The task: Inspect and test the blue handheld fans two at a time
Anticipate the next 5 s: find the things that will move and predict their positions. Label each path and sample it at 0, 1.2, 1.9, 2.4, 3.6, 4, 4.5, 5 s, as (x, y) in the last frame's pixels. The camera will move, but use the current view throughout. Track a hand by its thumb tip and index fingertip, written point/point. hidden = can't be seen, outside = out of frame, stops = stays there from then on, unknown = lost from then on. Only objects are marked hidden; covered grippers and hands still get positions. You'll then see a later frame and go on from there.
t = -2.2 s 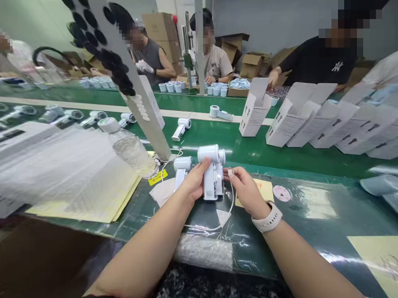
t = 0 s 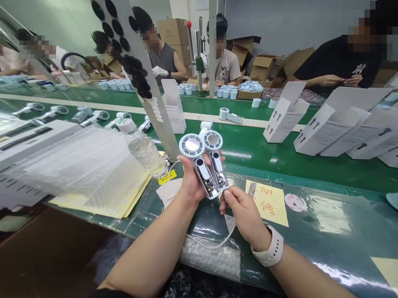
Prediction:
light blue handheld fan: (198, 161) (224, 161) (222, 159) (221, 160) (225, 164) (230, 178) (221, 162) (223, 161)
light blue handheld fan: (216, 157) (255, 171) (253, 172) (252, 173) (252, 174) (253, 181) (228, 158) (231, 161)
left hand: (182, 153)/(209, 167) (218, 157)/(230, 162) (232, 175)/(230, 158) (230, 177)/(229, 161) (235, 174)/(228, 169) (216, 168)/(236, 185) (215, 157)/(219, 160) (212, 161)/(221, 160)
right hand: (224, 189)/(222, 203) (246, 179)/(246, 171) (246, 185)/(244, 173) (244, 188)/(243, 175) (246, 180)/(244, 177) (248, 176)/(241, 168) (159, 192)/(156, 194) (180, 187)/(171, 194)

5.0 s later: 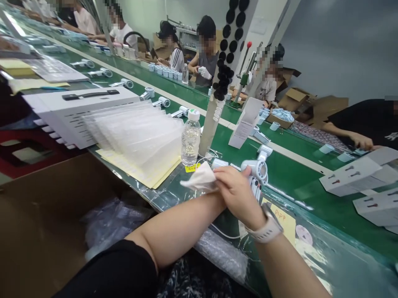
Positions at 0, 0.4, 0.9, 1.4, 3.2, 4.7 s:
light blue handheld fan: (254, 171) (248, 188) (253, 198) (252, 197) (262, 198) (261, 179)
light blue handheld fan: (262, 174) (259, 192) (266, 203) (264, 203) (280, 209) (280, 193)
white wiping cloth: (201, 178) (279, 184) (277, 198) (276, 194) hidden (186, 175)
left hand: (246, 168)/(251, 170) (248, 165)/(258, 189) (260, 180)/(267, 205) (261, 179)/(268, 203) (255, 188)/(262, 220) (269, 189)/(266, 182)
right hand: (216, 179)/(205, 182) (279, 178)/(277, 175) (273, 195)/(265, 174) (271, 183)/(265, 177) (267, 181)/(261, 175) (289, 192)/(277, 189)

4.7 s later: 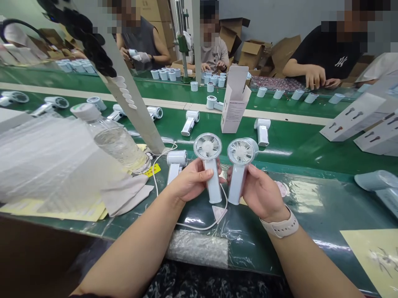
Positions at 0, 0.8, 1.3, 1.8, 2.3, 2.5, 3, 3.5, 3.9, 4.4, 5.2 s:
light blue handheld fan: (210, 163) (219, 161) (218, 165) (226, 186) (196, 165) (192, 171) (217, 164) (272, 154) (389, 179) (389, 191) (389, 191)
light blue handheld fan: (239, 167) hidden hidden (268, 185) hidden hidden (271, 151) (319, 162) outside outside outside
light blue handheld fan: (262, 131) (262, 131) (262, 131) (262, 131) (262, 131) (262, 131) (262, 131) (262, 131) (262, 131) (317, 120) (239, 115)
left hand: (217, 173)/(220, 162) (219, 161)/(218, 155) (219, 166)/(215, 160) (230, 185)/(229, 169) (210, 181)/(214, 173) (210, 177)/(208, 175) (209, 166)/(219, 155) (219, 159)/(213, 142) (223, 160)/(219, 156) (219, 165)/(218, 162) (221, 171)/(221, 169)
right hand: (246, 162)/(235, 164) (255, 159)/(246, 157) (252, 162)/(243, 156) (236, 190)/(242, 163) (306, 209)/(283, 190) (302, 195)/(286, 178) (234, 171)/(248, 145) (245, 178)/(261, 139) (354, 188)/(364, 176) (282, 140)/(284, 138) (237, 136)/(235, 135)

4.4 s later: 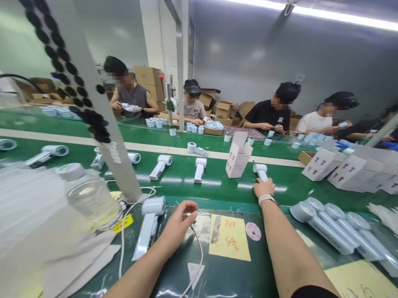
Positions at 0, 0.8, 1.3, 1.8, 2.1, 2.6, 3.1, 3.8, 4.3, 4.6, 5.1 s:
white charging cable: (199, 267) (199, 267) (199, 267) (199, 267) (199, 267) outside outside outside outside (187, 296) (187, 296)
light blue handheld fan: (261, 172) (212, 170) (196, 180) (182, 210) (184, 212) (177, 198) (173, 199) (173, 199) (173, 201) (188, 205) (201, 210)
light blue handheld fan: (200, 169) (200, 169) (193, 178) (167, 213) (170, 217) (155, 210) (149, 213) (144, 218) (148, 213) (176, 230) (178, 208)
left hand: (197, 213)/(197, 209) (199, 220)/(200, 217) (196, 210)/(196, 207) (170, 194)/(183, 207) (171, 194)/(186, 208) (145, 199)/(173, 201) (141, 206)/(170, 208) (135, 210)/(169, 211) (137, 201)/(169, 200) (184, 230)/(193, 213) (180, 198)/(187, 204)
right hand: (254, 180)/(255, 178) (215, 179)/(214, 178) (202, 184)/(205, 190) (201, 216)/(200, 234) (193, 234)/(185, 222) (172, 251)/(179, 258) (173, 242)/(178, 256) (182, 231)/(186, 248) (184, 230)/(186, 246) (197, 219)/(194, 211) (202, 214)/(203, 210)

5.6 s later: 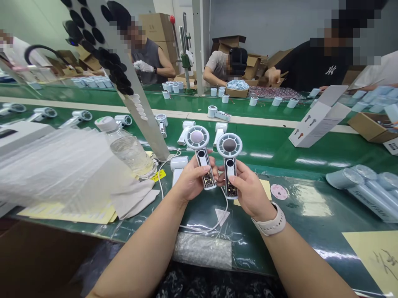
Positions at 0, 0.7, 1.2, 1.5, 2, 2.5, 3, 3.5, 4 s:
light blue handheld fan: (230, 162) (234, 161) (234, 163) (233, 164) (235, 164) (240, 164) (240, 163) (241, 171) (237, 166)
light blue handheld fan: (201, 155) (204, 156) (204, 158) (207, 159) (208, 159) (209, 159) (214, 163) (213, 165) (209, 162)
left hand: (213, 168)/(211, 154) (214, 171)/(211, 155) (214, 167)/(212, 157) (217, 167)/(214, 158) (216, 166)/(213, 160) (220, 172)/(213, 162) (208, 157)/(209, 159) (207, 167)/(220, 173) (204, 153)/(218, 165)
right hand: (225, 174)/(223, 163) (227, 173)/(226, 163) (231, 168)/(229, 166) (231, 168)/(230, 166) (230, 169)/(229, 165) (242, 159)/(237, 167) (248, 156)/(237, 159) (248, 158)/(235, 170) (232, 180)/(234, 157)

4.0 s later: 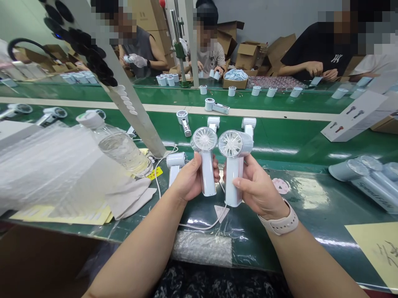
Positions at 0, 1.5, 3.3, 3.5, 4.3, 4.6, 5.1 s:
light blue handheld fan: (234, 163) (302, 160) (338, 179) stops
light blue handheld fan: (206, 158) (186, 159) (313, 176) (238, 174) (204, 162) (200, 162) (196, 165)
light blue handheld fan: (249, 127) (249, 127) (249, 127) (249, 127) (250, 129) (250, 135) (232, 149)
light blue handheld fan: (213, 124) (213, 124) (213, 124) (213, 124) (236, 131) (238, 143) (218, 153)
left hand: (199, 149)/(215, 161) (202, 169)/(200, 162) (225, 169)/(225, 166) (238, 194)/(237, 184) (190, 150)/(216, 169) (191, 149)/(217, 155) (196, 153)/(210, 164)
right hand: (230, 178)/(232, 152) (274, 180)/(271, 170) (295, 180)/(303, 172) (227, 186)/(230, 159) (236, 142)/(244, 142) (242, 154)/(245, 156) (212, 182)/(210, 170)

